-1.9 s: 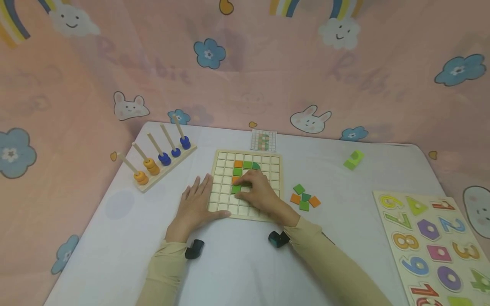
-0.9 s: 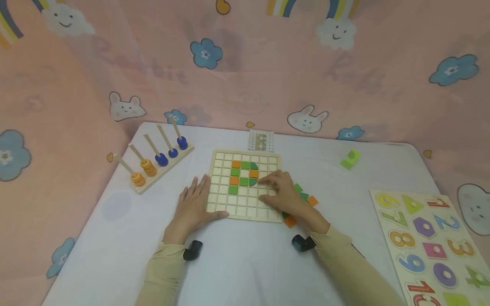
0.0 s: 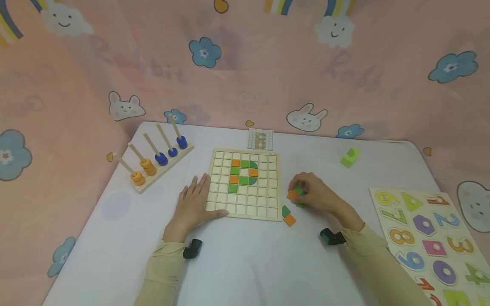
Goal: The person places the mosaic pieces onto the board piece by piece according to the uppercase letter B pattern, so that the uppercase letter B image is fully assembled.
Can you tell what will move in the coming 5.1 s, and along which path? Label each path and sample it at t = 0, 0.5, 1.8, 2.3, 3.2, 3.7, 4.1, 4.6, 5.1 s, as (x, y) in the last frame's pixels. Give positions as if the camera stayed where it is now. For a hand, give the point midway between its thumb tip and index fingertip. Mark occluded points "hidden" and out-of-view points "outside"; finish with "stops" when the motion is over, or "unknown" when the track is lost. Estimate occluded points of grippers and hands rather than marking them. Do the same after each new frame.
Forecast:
orange square tile: (292, 196) (275, 187) (242, 189) stops
dark green quarter-circle tile: (286, 211) (286, 211) (286, 211) (286, 211) (296, 200) (296, 205) (296, 203) (279, 193) (255, 190)
right hand: (297, 195) (279, 184) (257, 189) (286, 192) (294, 205) (296, 206) (298, 204) (285, 192) (261, 187)

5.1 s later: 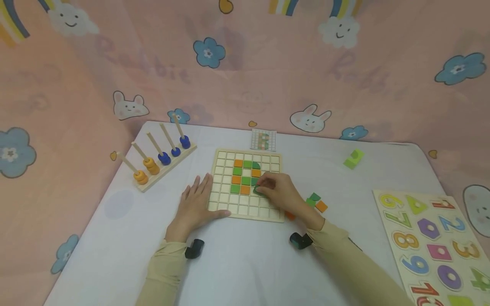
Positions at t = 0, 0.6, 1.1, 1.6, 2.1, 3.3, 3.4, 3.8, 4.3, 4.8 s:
light green square tile: (310, 203) (310, 203) (310, 203) (310, 203) (310, 203) (299, 199) (297, 199) (288, 198) (264, 200) (254, 200)
right hand: (263, 188) (260, 191) (266, 191) (303, 193) (322, 195) (303, 198) (302, 197) (295, 196) (274, 200) (264, 203)

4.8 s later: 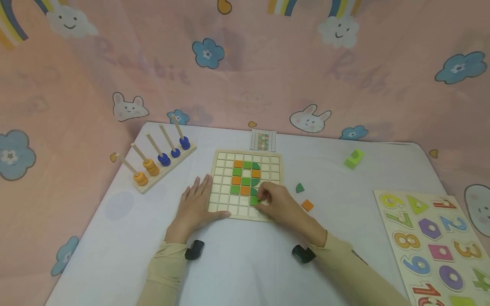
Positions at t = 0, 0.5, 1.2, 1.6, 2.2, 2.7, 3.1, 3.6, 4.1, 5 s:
dark green quarter-circle tile: (299, 188) (299, 188) (302, 189) (301, 194) (297, 199) (290, 203) (290, 203) (290, 201) (276, 203) (252, 211)
right hand: (263, 203) (269, 201) (301, 196) (303, 196) (304, 200) (306, 206) (305, 206) (296, 203) (281, 203) (261, 208)

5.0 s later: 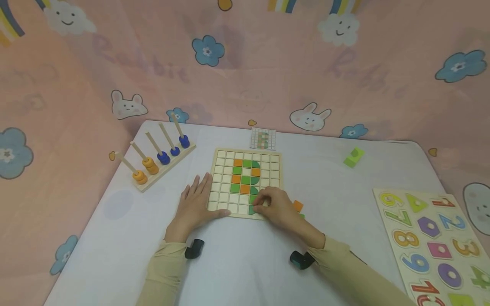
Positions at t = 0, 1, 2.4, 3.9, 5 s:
orange square tile: (298, 206) (298, 206) (290, 201) (234, 198) (234, 198)
right hand: (261, 207) (294, 210) (293, 201) (245, 197) (300, 217)

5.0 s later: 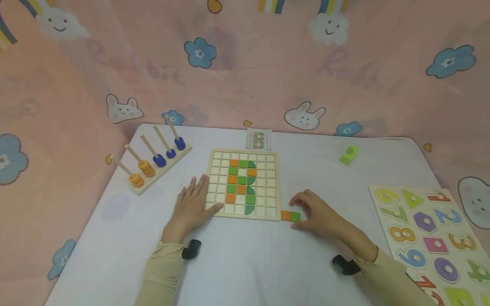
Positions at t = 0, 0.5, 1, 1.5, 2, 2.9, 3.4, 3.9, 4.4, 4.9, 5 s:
orange square tile: (286, 215) (288, 212) (284, 208) (252, 206) (238, 207) stops
light green square tile: (296, 217) (296, 217) (296, 217) (296, 217) (296, 217) (296, 217) (296, 217) (296, 217) (296, 217) (290, 213) (286, 212)
right hand: (296, 216) (295, 213) (290, 210) (259, 208) (246, 210) (246, 209) (246, 209) (258, 208) (295, 216) (294, 214) (289, 212)

